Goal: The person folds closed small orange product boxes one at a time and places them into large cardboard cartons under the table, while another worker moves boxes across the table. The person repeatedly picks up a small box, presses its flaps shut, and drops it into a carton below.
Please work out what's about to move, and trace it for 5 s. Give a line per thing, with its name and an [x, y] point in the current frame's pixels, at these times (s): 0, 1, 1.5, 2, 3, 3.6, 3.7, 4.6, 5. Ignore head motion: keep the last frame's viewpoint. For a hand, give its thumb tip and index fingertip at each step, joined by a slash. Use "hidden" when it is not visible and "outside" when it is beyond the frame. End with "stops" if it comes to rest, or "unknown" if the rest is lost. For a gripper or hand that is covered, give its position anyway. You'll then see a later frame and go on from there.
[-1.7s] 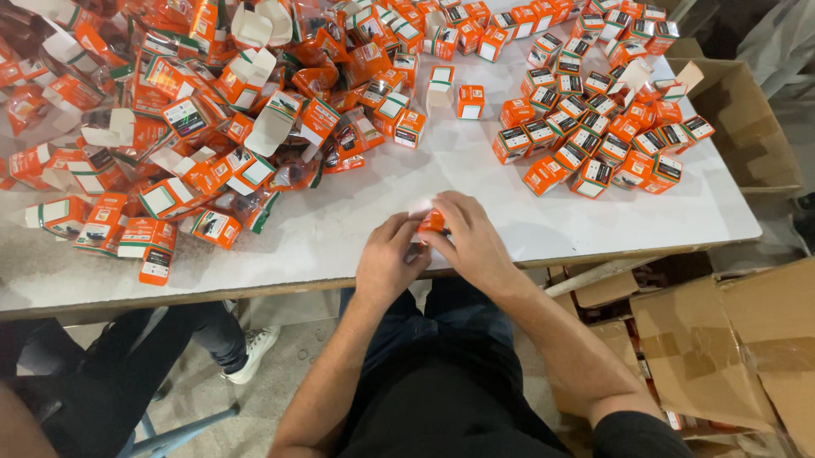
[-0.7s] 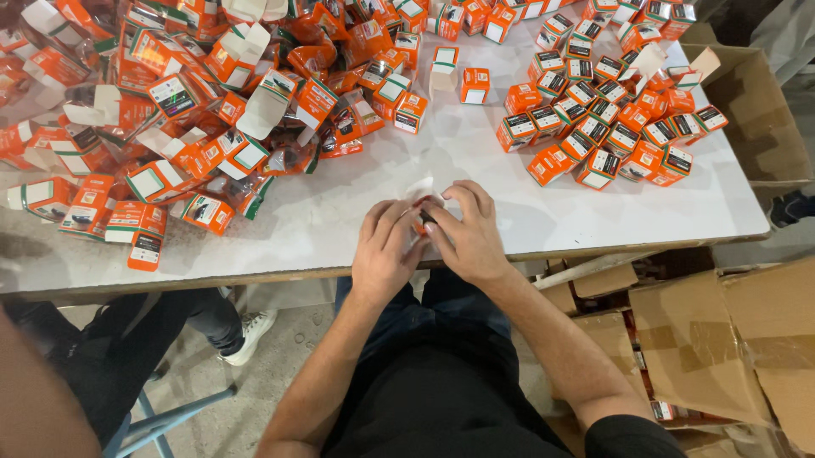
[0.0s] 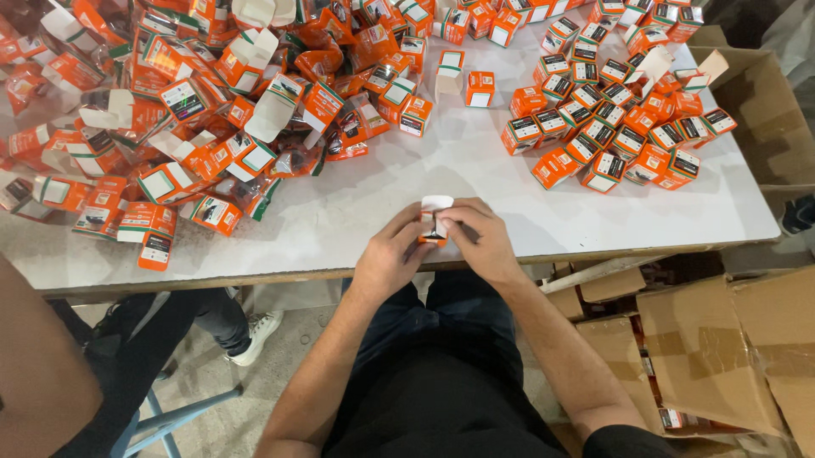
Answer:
small orange product box: [434, 226] [434, 231] [447, 116] [539, 90] hidden hidden hidden hidden hidden
bunch of closed orange boxes: [614, 120] [614, 120] [614, 120] [639, 107] [677, 134] [696, 68] [691, 46] [639, 1] [696, 49]
left hand: [429, 245]/[427, 225] [423, 253]/[426, 243] [417, 244]/[412, 219] [415, 242]/[407, 218] [416, 240]/[408, 215] [415, 243]/[407, 220] [418, 244]/[409, 220] [408, 264]/[401, 247] [407, 260]/[399, 241]
right hand: [445, 224]/[441, 210] [438, 252]/[433, 231] [435, 139]/[433, 107] [517, 100]/[537, 77] [573, 171]/[640, 129] [683, 79]/[752, 40] [649, 26]/outside outside [616, 26]/outside

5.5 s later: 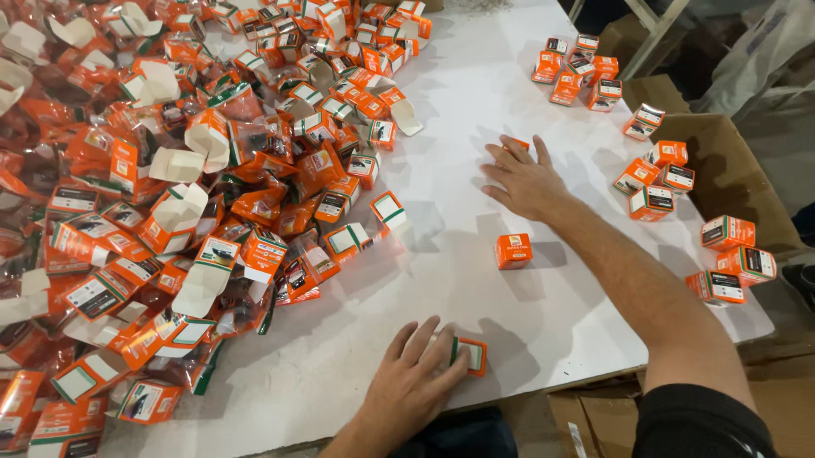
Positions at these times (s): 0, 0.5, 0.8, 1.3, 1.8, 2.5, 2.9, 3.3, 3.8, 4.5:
bunch of closed orange boxes: [665, 182] [665, 182] [688, 177] [731, 238] hidden hidden hidden hidden hidden hidden
small orange product box: [467, 355] [416, 262] [416, 261] [417, 261] [411, 282] [379, 289] [348, 263] [355, 290] [358, 314] [391, 400]
orange plastic packet: hidden hidden hidden hidden hidden hidden [239, 154] [377, 198] [416, 380] [423, 362]
left hand: [448, 381]/[464, 352] [411, 286]/[427, 252] [411, 286]/[426, 252] [415, 294]/[436, 261] [418, 296]/[414, 285] [378, 318]/[395, 282] [353, 285]/[367, 248] [359, 312]/[352, 285] [367, 335]/[350, 305] [371, 424]/[377, 399]
right hand: [488, 192]/[488, 172] [501, 252]/[491, 237] [606, 160]/[614, 133] [680, 242]/[728, 217] [461, 128]/[447, 109] [291, 215]/[280, 207] [232, 183]/[219, 173] [386, 190]/[358, 166] [420, 376]/[399, 363] [408, 362]/[410, 343]

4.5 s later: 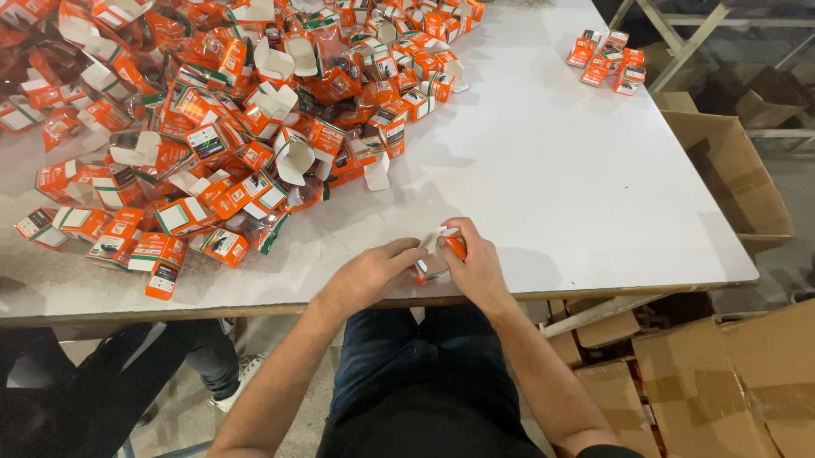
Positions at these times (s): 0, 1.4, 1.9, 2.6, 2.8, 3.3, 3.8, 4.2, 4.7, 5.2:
small orange product box: [428, 261] [417, 260] [417, 254] [418, 252] [417, 255] [420, 246] [424, 251] [424, 255] [444, 243] [542, 187]
orange plastic packet: [455, 244] [458, 255] [426, 249] [421, 255] [418, 256] [421, 246] hidden hidden hidden hidden
left hand: [408, 279]/[417, 257] [430, 278]/[421, 228] [432, 272]/[421, 232] [427, 273]/[412, 243] [422, 275]/[409, 242] [420, 267]/[415, 249] [421, 272]/[415, 252] [423, 273]/[407, 246] [403, 258]/[411, 240] [382, 184]/[378, 168]
right hand: [443, 242]/[445, 229] [459, 270]/[467, 238] [437, 270]/[414, 246] [435, 266]/[427, 248] [433, 253]/[422, 246] [431, 262]/[423, 233] [427, 259]/[432, 237] [427, 262]/[425, 246] [453, 260]/[447, 242] [418, 240]/[429, 198]

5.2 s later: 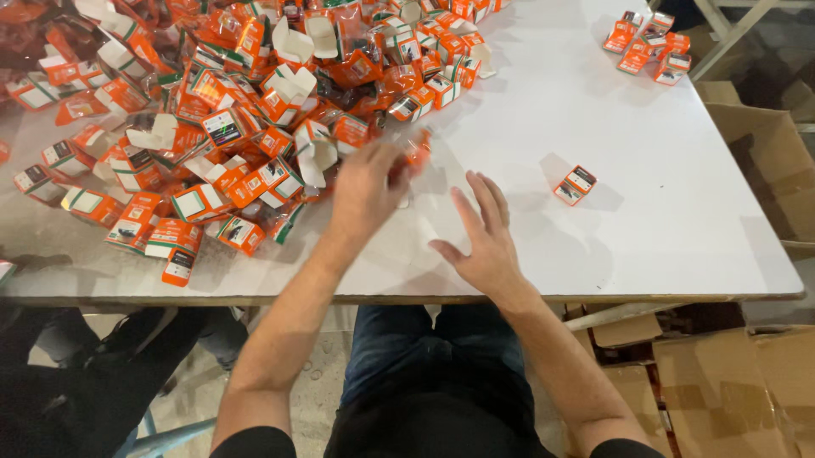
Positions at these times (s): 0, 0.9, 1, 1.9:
orange plastic packet: [411, 158] [471, 254] [465, 250] [340, 4]
small orange product box: [239, 234] [303, 248] [293, 263] [326, 226]
left hand: [402, 177]/[399, 161] [260, 261]/[235, 227] [244, 264]/[227, 234] [341, 235]/[307, 231]
right hand: [439, 238]/[453, 196] [470, 249]/[462, 251] [466, 247]/[458, 251] outside

